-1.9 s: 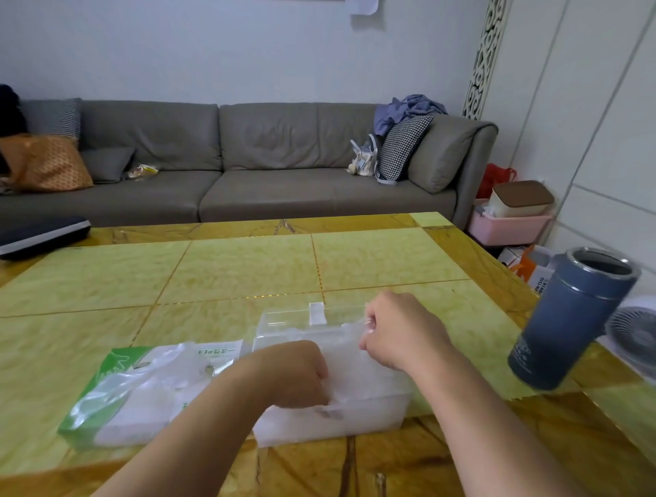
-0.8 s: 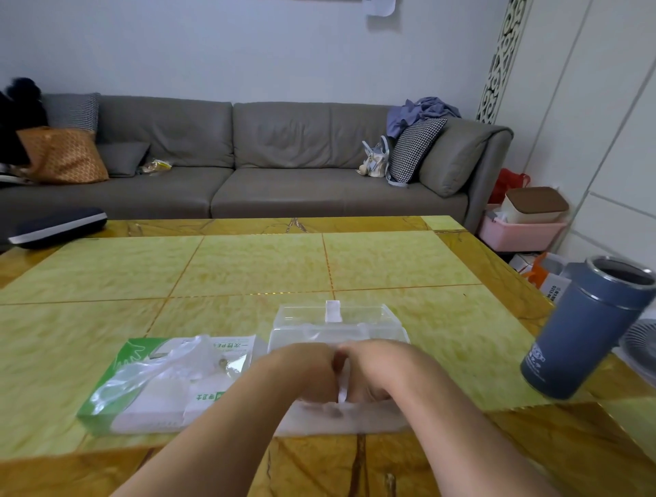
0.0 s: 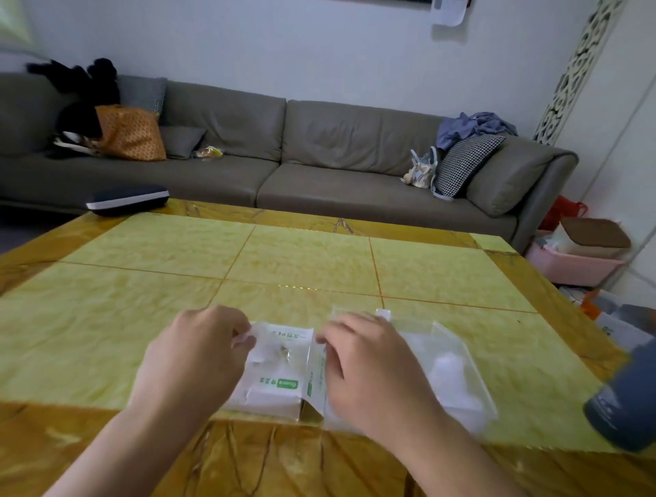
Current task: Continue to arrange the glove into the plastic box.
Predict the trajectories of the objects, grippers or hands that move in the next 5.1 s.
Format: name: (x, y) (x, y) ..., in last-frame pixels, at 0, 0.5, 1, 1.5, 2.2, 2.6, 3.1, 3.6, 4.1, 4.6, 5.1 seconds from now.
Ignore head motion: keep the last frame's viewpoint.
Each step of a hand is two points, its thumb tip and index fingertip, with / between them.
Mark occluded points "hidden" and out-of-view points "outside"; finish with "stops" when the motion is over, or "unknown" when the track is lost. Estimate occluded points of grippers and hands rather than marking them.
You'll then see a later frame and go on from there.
clear disposable plastic glove: (249, 343) (247, 301) (293, 333) (310, 326) (335, 333) (308, 294) (385, 337) (425, 373) (427, 392) (407, 383) (405, 383)
left hand: (251, 330)/(246, 337) (217, 269)/(237, 294) (264, 284)/(305, 322) (309, 333)/(311, 343) (280, 317)/(305, 318) (264, 303)/(288, 290) (334, 299)/(334, 283) (391, 389)/(402, 384) (384, 391)/(392, 395) (365, 389)/(385, 380) (363, 382)/(377, 376)
right hand: (332, 348)/(318, 346) (285, 387)/(267, 387) (303, 314)/(304, 313) (359, 298)/(356, 294) (392, 291)/(393, 296) (385, 288)/(360, 319) (438, 329)/(439, 338) (444, 351)/(448, 363) (433, 336)/(420, 341) (425, 404)/(426, 399) (417, 405)/(401, 396)

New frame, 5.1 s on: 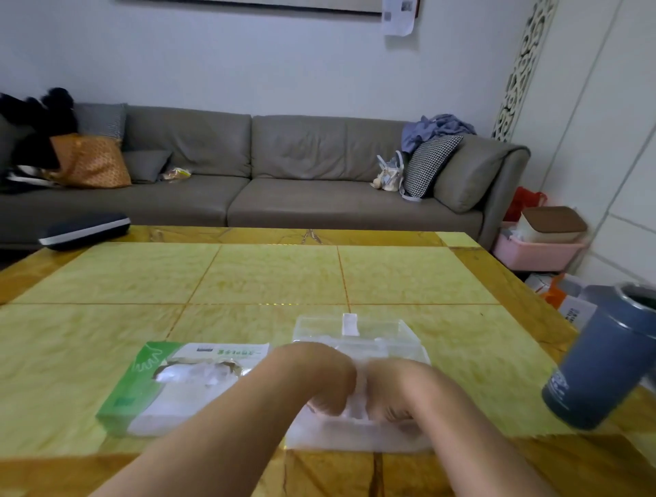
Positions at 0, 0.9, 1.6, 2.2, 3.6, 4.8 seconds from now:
clear disposable plastic glove: (359, 391) (335, 377) (335, 377) (335, 377) hidden hidden
clear disposable plastic glove: hidden (207, 378) (173, 332) (210, 308) (284, 393) (380, 377)
left hand: (323, 394)/(340, 387) (186, 360)/(193, 367) (148, 301)/(164, 301) (173, 314)/(179, 304) (278, 342)/(246, 257) (352, 405)/(359, 389)
right hand: (377, 411)/(365, 403) (239, 433)/(206, 404) (242, 436)/(205, 408) (239, 330)/(245, 351) (328, 322)/(325, 333) (418, 349)/(419, 360)

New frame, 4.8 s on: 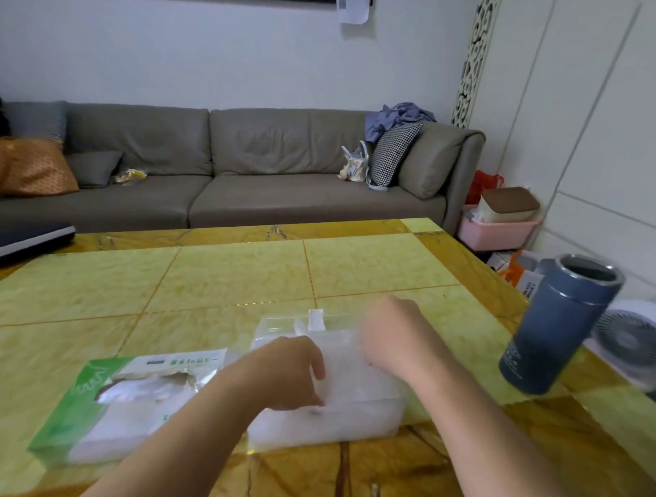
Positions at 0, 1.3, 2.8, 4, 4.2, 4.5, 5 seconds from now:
clear disposable plastic glove: (343, 369) (328, 375) (327, 377) (314, 372) stops
left hand: (317, 400)/(323, 383) (316, 346)/(299, 364) (303, 388)/(302, 390) (130, 356)/(150, 349) (136, 375)/(144, 378) (141, 363)/(146, 367) (133, 338)/(138, 344)
right hand: (379, 337)/(380, 347) (352, 391)/(353, 384) (341, 396)/(353, 396) (247, 367)/(212, 353) (204, 467)/(166, 447) (209, 451)/(169, 445) (201, 431)/(157, 415)

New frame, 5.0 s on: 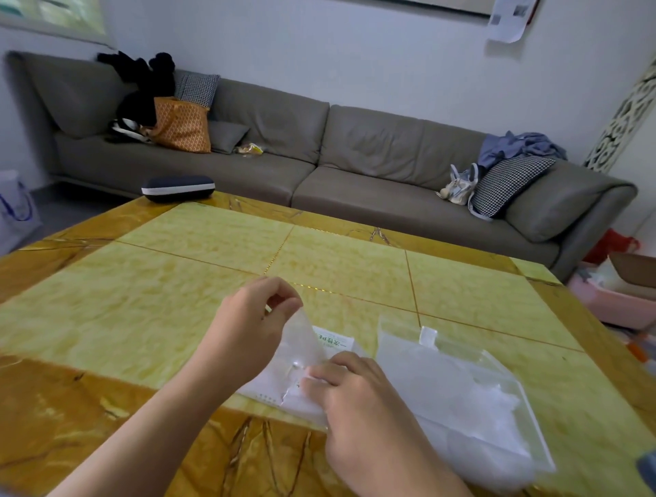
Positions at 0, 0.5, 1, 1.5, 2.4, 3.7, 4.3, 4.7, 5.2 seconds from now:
clear disposable plastic glove: (295, 343) (295, 343) (314, 328) (353, 352) (324, 332) (371, 340) (368, 325) (359, 321) (364, 324)
left hand: (294, 301)/(299, 308) (301, 299)/(295, 327) (317, 297)/(323, 330) (356, 337)/(341, 364) (335, 375)/(333, 308) (361, 324)/(362, 352) (344, 311)/(368, 331) (340, 315)/(353, 303) (321, 319)/(328, 291)
right hand: (340, 406)/(296, 375) (341, 416)/(295, 385) (342, 409)/(298, 381) (332, 404)/(305, 370) (337, 414)/(304, 372) (434, 313)/(420, 337) (411, 329)/(412, 348) (392, 345)/(388, 348) (401, 334)/(397, 341)

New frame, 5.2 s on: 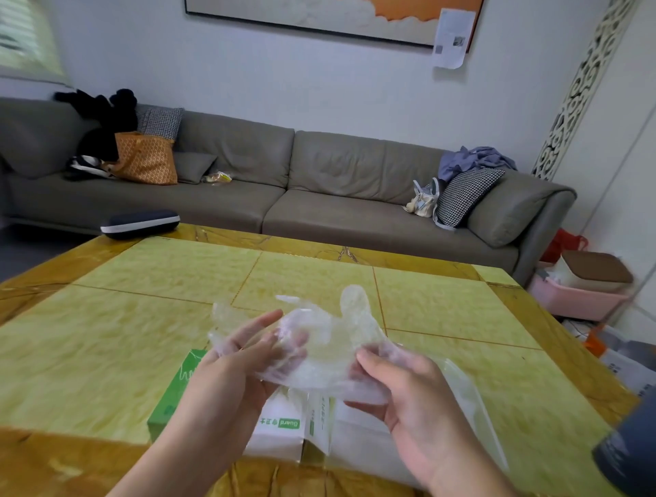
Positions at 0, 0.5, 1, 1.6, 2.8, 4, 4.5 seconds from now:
clear disposable plastic glove: (320, 348) (349, 366) (407, 383) (436, 416) (418, 422) (413, 419) (411, 426)
left hand: (276, 348)/(284, 319) (311, 375)/(305, 353) (356, 334)/(356, 307) (389, 435)/(406, 433) (425, 388)/(429, 386) (370, 426)/(386, 410) (365, 422)/(377, 414)
right hand: (355, 355)/(352, 362) (378, 367)/(374, 368) (459, 377)/(459, 388) (456, 397)/(451, 398) (432, 434)/(407, 422) (443, 430)/(435, 432) (435, 455)/(440, 455)

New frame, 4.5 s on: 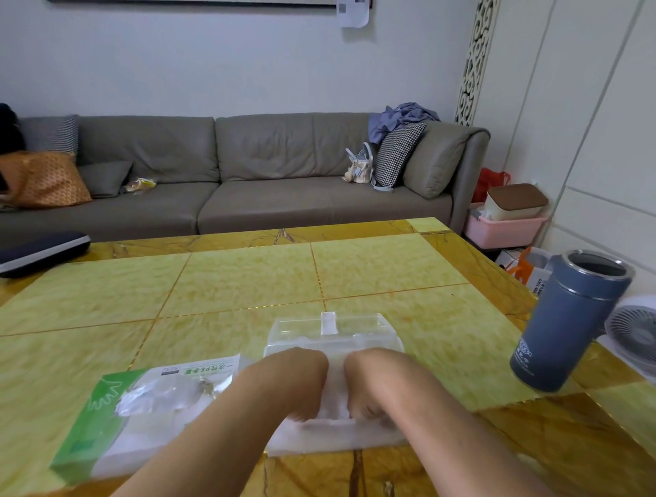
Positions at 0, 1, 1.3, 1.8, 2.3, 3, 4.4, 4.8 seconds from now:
clear disposable plastic glove: (335, 387) (335, 385) (345, 391) (313, 382) (313, 382) (313, 382) hidden hidden
clear disposable plastic glove: (162, 396) (162, 396) (162, 396) (162, 396) (175, 391) (178, 365) (224, 365) (226, 364)
left hand: (296, 396)/(312, 385) (304, 389)/(315, 377) (314, 385)/(322, 391) (283, 371)/(316, 364) (161, 365)/(165, 371) (143, 335)/(153, 350) (182, 354)/(191, 342) (164, 341)/(188, 335)
right hand: (368, 406)/(370, 406) (363, 398)/(355, 388) (355, 397)/(351, 395) (358, 367)/(346, 383) (197, 456)/(163, 433) (206, 439)/(161, 429) (251, 332)/(250, 324) (273, 315)/(261, 317)

